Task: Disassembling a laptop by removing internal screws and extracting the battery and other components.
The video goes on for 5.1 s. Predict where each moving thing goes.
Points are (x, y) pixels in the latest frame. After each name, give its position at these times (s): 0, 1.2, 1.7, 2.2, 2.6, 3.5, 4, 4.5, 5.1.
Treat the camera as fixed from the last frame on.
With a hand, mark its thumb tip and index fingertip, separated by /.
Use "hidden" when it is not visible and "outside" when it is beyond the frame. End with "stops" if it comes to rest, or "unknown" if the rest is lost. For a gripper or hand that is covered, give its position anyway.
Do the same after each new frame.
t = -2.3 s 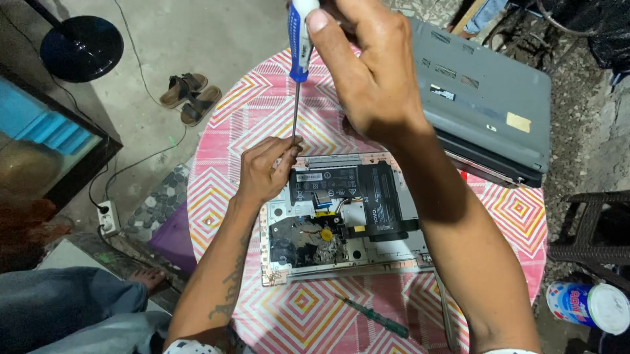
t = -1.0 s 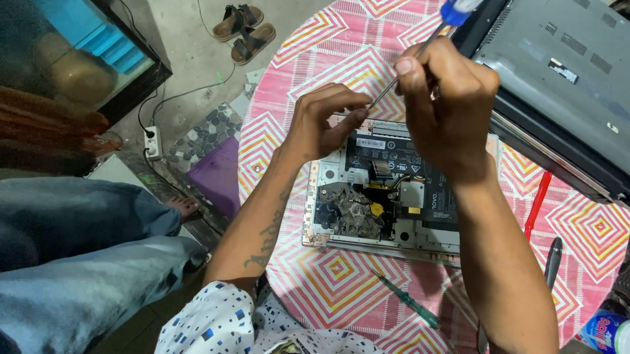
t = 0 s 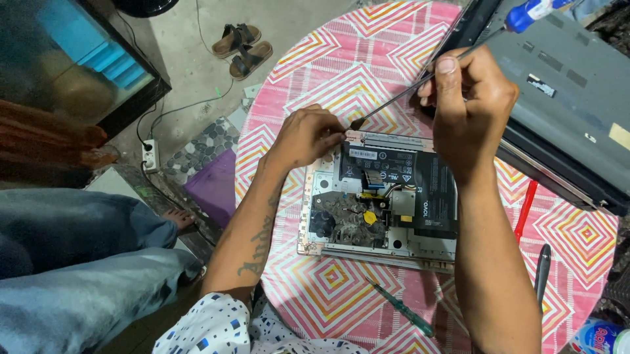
long blue and white screwdriver: (468, 52) (450, 69) (413, 84) (410, 88) (411, 87) (416, 92) (414, 111) (410, 99) (405, 89)
left hand: (345, 138)/(341, 137) (355, 145)/(367, 137) (360, 161)/(365, 158) (361, 165)/(369, 161) (359, 164)/(366, 158) (355, 172)/(367, 162) (356, 174)/(370, 164) (360, 170)/(362, 167) (366, 165)/(352, 166)
right hand: (447, 55)/(436, 82) (443, 69)/(433, 94) (389, 105)/(399, 126) (386, 113)/(399, 128) (385, 111)/(397, 131) (498, 73)/(483, 75) (501, 42)/(464, 43) unknown

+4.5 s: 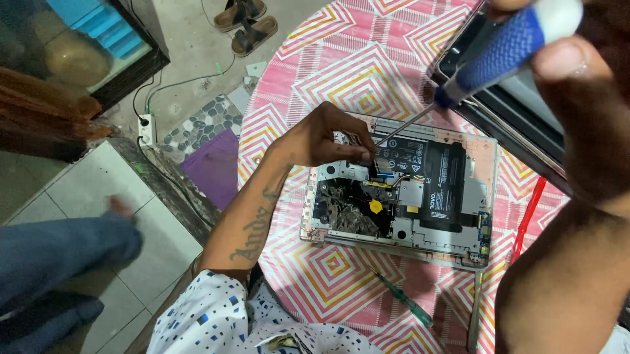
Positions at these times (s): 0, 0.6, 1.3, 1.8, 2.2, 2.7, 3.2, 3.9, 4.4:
long blue and white screwdriver: (437, 84) (431, 73) (435, 78) (443, 79) (453, 80) (521, 102) (524, 110) (515, 60) outside
left hand: (373, 158)/(375, 155) (378, 153)/(364, 153) (381, 157)/(369, 150) (376, 152)/(367, 153) (375, 158)/(371, 149) (357, 162)/(363, 156) (376, 138)/(386, 138) (400, 133)/(404, 123) (506, 155)/(504, 158)

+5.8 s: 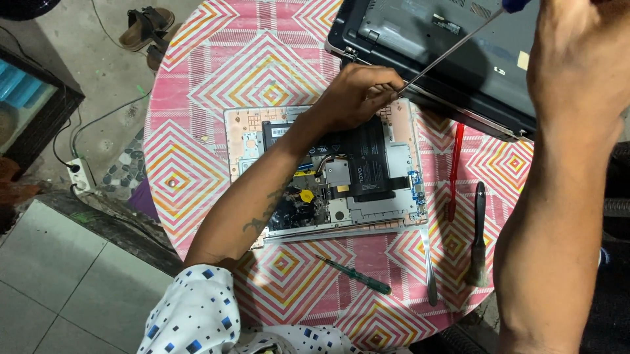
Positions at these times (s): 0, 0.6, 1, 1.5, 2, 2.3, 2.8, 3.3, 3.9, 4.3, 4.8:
long blue and white screwdriver: (461, 43) (466, 38) (485, 41) (473, 33) (483, 21) (484, 27) (482, 13) (486, 17) stops
left hand: (399, 93)/(401, 94) (392, 96)/(397, 90) (400, 93)/(406, 88) (405, 91)/(398, 97) (405, 93)/(394, 102) (405, 95)/(393, 104) (399, 92)/(391, 92) (403, 94)/(404, 82) (401, 95)/(401, 87) stops
right hand: outside/(566, 14) outside (556, 1)/(535, 9) (447, 37)/(446, 51) (439, 46)/(439, 68) (436, 48)/(442, 70) (430, 45)/(427, 58) (438, 42)/(439, 61) (434, 45)/(436, 64) stops

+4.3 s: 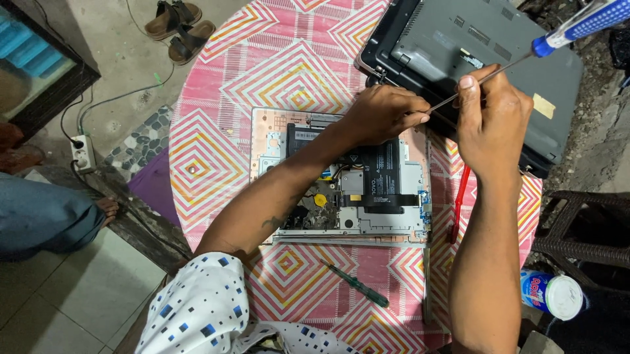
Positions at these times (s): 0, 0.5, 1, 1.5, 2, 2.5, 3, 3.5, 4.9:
long blue and white screwdriver: (518, 61) (520, 61) (514, 54) (514, 51) (516, 51) (534, 64) (583, 94) (573, 97) (561, 200)
left hand: (426, 118)/(426, 112) (425, 118)/(426, 112) (418, 115)/(424, 108) (424, 117)/(418, 108) (427, 114)/(413, 107) (418, 92)/(413, 100) (416, 123)/(412, 125) (435, 113)/(411, 127) (411, 137)/(409, 135)
right hand: (468, 77)/(464, 92) (472, 76)/(468, 92) (458, 69)/(459, 103) (454, 75)/(453, 88) (450, 77)/(451, 88) (483, 80)/(475, 97) (558, 88)/(536, 103) (549, 94)/(526, 106) (544, 187)/(531, 185)

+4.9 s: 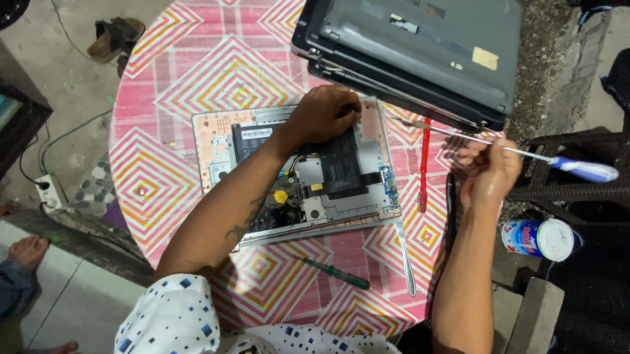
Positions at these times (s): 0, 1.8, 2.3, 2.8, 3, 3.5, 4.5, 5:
long blue and white screwdriver: (517, 151) hidden hidden (490, 238) (486, 246) (373, 244) (320, 246) (320, 246)
small green screwdriver: (336, 272) (336, 272) (336, 272) (336, 272) (336, 272) (336, 272) (396, 276) (384, 287)
left hand: (359, 117)/(357, 115) (362, 192)/(357, 201) (319, 190)/(319, 183) (332, 204)/(322, 184) (331, 201)/(347, 189) (330, 255)/(331, 255) (329, 263)/(328, 238) (350, 237)/(354, 240)

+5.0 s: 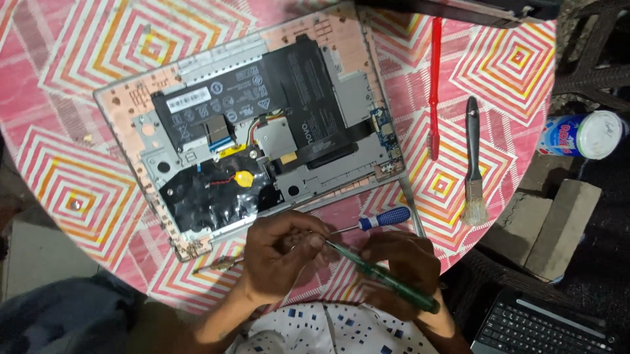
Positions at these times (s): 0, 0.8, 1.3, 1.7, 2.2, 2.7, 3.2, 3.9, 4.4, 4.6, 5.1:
small green screwdriver: (380, 274) (416, 182) (400, 192) (393, 190) (399, 191) (416, 185) (428, 179) (409, 186) (403, 189) (392, 190) (394, 187)
left hand: (323, 239)/(331, 237) (346, 139)/(356, 122) (341, 135)/(355, 121) (341, 137)/(356, 121) (340, 136)/(355, 120) (341, 137)/(358, 114) (342, 149)/(358, 113) (343, 149)/(358, 113) (343, 146)/(358, 118) stops
right hand: (361, 300)/(368, 259) (395, 143)/(401, 159) (378, 146)/(387, 162) (376, 144)/(383, 164) (377, 146)/(384, 161) (383, 150)/(390, 166) (392, 146)/(403, 161) (384, 145)/(392, 160) (379, 143)/(385, 159) (375, 145)/(378, 163) (379, 148)/(380, 169)

